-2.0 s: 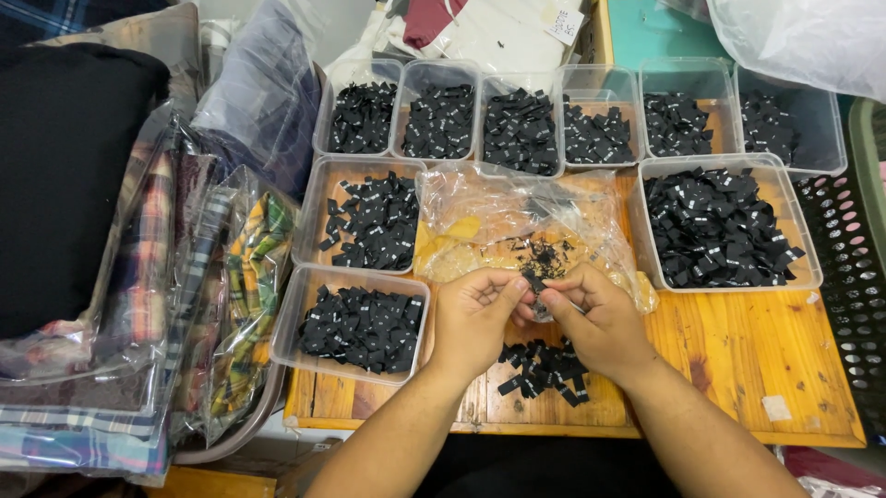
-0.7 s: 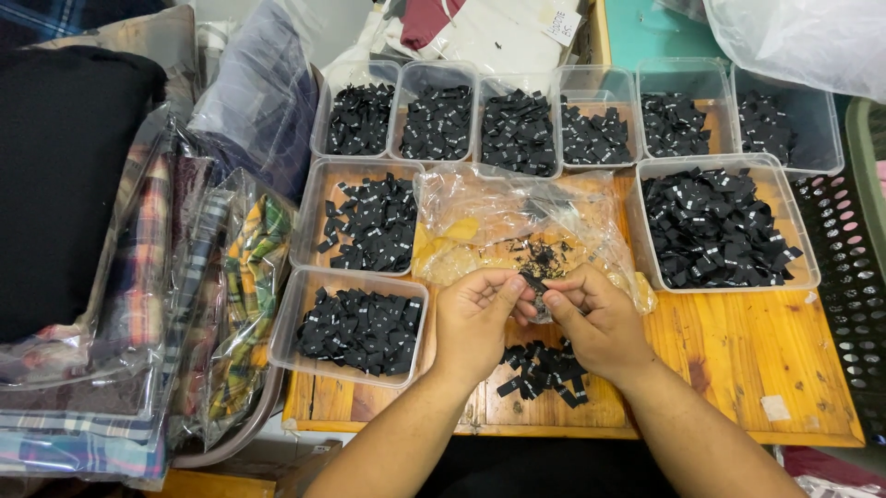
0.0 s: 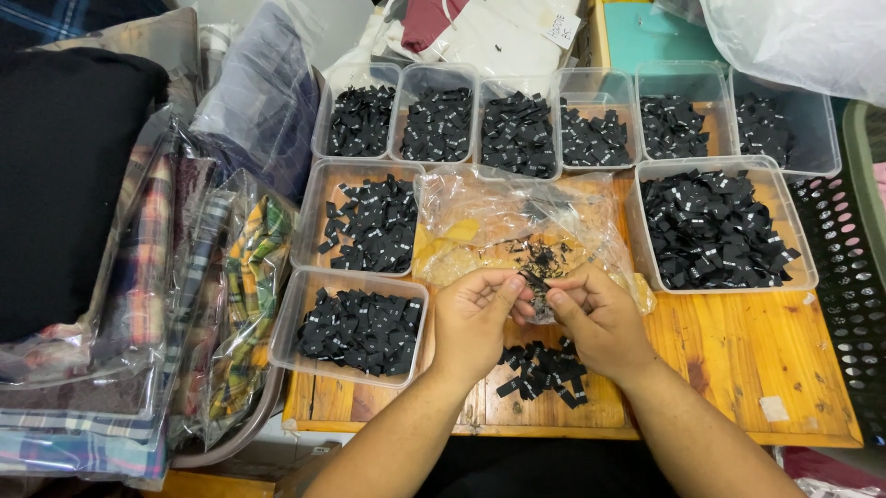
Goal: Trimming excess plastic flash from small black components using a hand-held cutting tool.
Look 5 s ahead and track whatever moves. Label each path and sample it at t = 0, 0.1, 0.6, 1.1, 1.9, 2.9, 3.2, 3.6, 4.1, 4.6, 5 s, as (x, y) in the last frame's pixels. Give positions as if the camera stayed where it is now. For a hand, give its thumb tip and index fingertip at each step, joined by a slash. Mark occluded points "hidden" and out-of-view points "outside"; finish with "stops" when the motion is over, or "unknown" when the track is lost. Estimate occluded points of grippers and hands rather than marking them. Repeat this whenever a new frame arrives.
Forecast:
black thread snips: (548, 290) (548, 292) (548, 293) (550, 291) (548, 293) (553, 289) (567, 289) (567, 280) (563, 274) (588, 285) (590, 286)
small black tag: (526, 277) (527, 278) (530, 282) (532, 283) (533, 286) (534, 283) (536, 281) (533, 279) (516, 279) (538, 289) (544, 286)
left hand: (519, 279)/(526, 278) (522, 282)/(528, 279) (524, 285)/(531, 284) (524, 285)/(530, 283) (525, 286)/(531, 285) (523, 286)/(530, 281) (523, 281)/(530, 272) (522, 284)/(526, 271) (523, 283)/(521, 267) (529, 291)/(526, 280) (542, 292)/(542, 277)
right hand: (557, 295)/(548, 286) (556, 296)/(547, 288) (551, 294)/(543, 286) (557, 294)/(548, 285) (552, 294)/(543, 285) (565, 291)/(554, 279) (559, 294)/(556, 277) (565, 289)/(557, 264) (565, 288)/(550, 274) (549, 296)/(552, 284) (546, 293)/(547, 290)

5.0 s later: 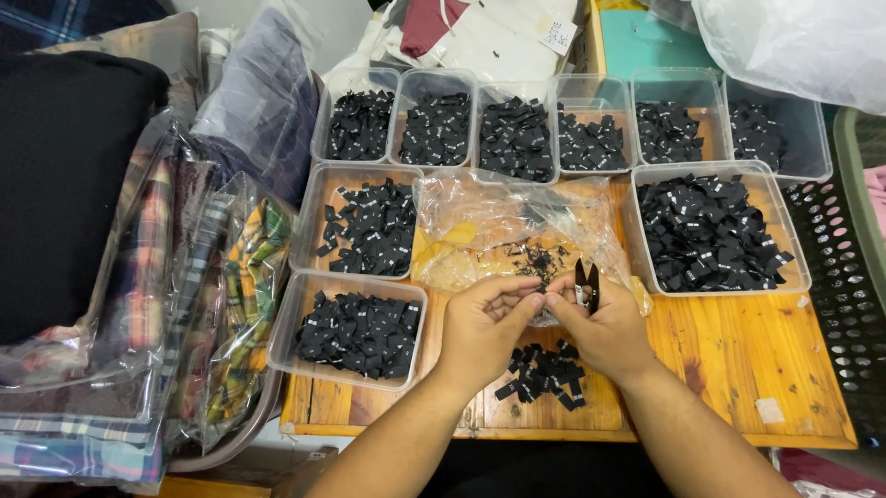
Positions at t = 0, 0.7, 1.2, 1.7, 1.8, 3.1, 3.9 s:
black thread snips: (587, 289) (556, 291) stops
small black tag: (541, 289) (520, 279) (525, 278) stops
left hand: (540, 295)/(540, 280) (511, 278)/(514, 273) (518, 282)/(521, 277) stops

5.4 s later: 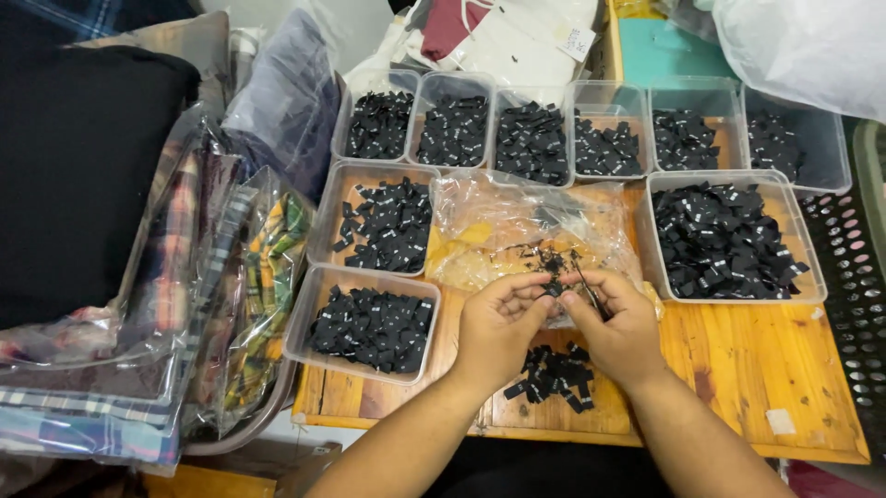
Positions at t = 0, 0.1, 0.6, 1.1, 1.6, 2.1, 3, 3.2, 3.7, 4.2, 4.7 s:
black thread snips: (591, 293) (588, 290) (588, 288) (622, 238) (581, 149) (584, 142) (531, 344) (538, 336) (557, 330) (559, 328) (580, 312)
small black tag: (554, 288) (552, 288) (552, 286) (575, 233) hidden hidden hidden hidden hidden hidden hidden
small black tag: hidden hidden hidden hidden hidden hidden hidden hidden hidden (538, 348) (556, 323)
left hand: (548, 300)/(548, 275) (548, 300)/(546, 276) (547, 299)/(543, 279) (535, 291)/(535, 275) (536, 298)/(539, 276) (525, 291)/(531, 274) (441, 310)/(450, 288) (446, 304)/(453, 287) (493, 284)/(499, 284) (502, 283)/(504, 279) (524, 298)/(528, 292)
right hand: (566, 291)/(566, 272) (569, 288)/(563, 276) (561, 289)/(559, 282) (590, 222)/(596, 219) (562, 152)/(565, 158) (578, 151)/(579, 155) (528, 355)/(520, 340) (534, 353)/(526, 338) (537, 351)/(531, 344) (540, 355)/(535, 342) (552, 324)/(549, 317)

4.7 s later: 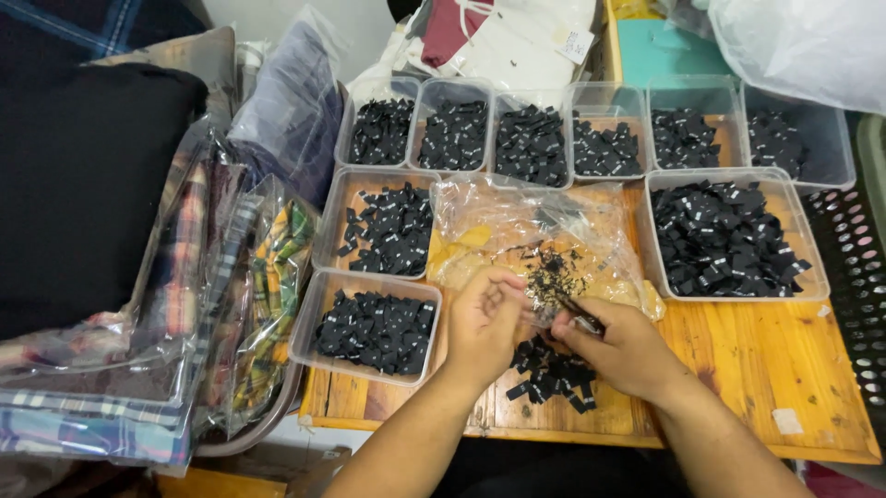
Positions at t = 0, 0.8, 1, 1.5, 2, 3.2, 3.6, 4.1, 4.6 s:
black thread snips: (580, 314) (605, 308) (610, 304) (610, 301) (604, 302) (564, 312) stops
small black tag: (556, 325) (560, 303) (560, 303) (559, 301) (554, 296) stops
left hand: (524, 300)/(528, 294) (562, 312)/(558, 294) (566, 317)/(561, 295) (561, 313)/(559, 288) (548, 300)/(549, 287) (545, 304)/(546, 294) stops
right hand: (553, 326)/(549, 319) (557, 299)/(558, 291) (564, 298)/(566, 291) (566, 307)/(566, 297) (574, 299)/(565, 293) (570, 318)/(562, 332) (568, 317)/(562, 334) stops

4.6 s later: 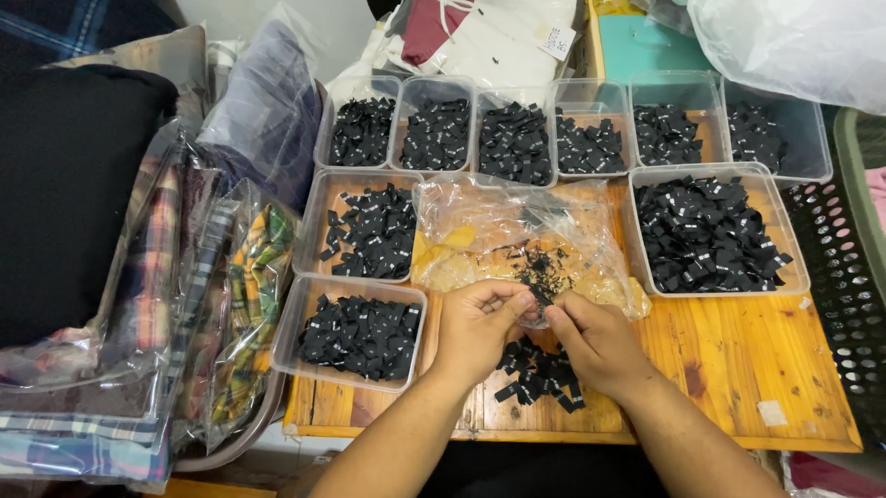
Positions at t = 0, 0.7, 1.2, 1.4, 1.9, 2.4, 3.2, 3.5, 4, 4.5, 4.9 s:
black thread snips: (548, 303) (555, 301) (571, 292) (586, 295) (577, 298) (580, 294) (554, 302) (545, 307) stops
left hand: (532, 297)/(534, 290) (530, 296)/(532, 290) (535, 299)/(540, 282) (542, 309)/(543, 278) (535, 305)/(535, 269) (541, 316)/(540, 275) (520, 296)/(522, 292) (519, 295)/(520, 292) (517, 296)/(519, 296) (523, 297)/(527, 296) (524, 296)/(528, 296)
right hand: (552, 308)/(552, 329) (565, 298)/(555, 329) (572, 295)/(559, 299) (562, 300)/(556, 287) (554, 308)/(553, 299) (556, 303)/(554, 296) (557, 309)/(544, 325) (550, 313)/(543, 328) stops

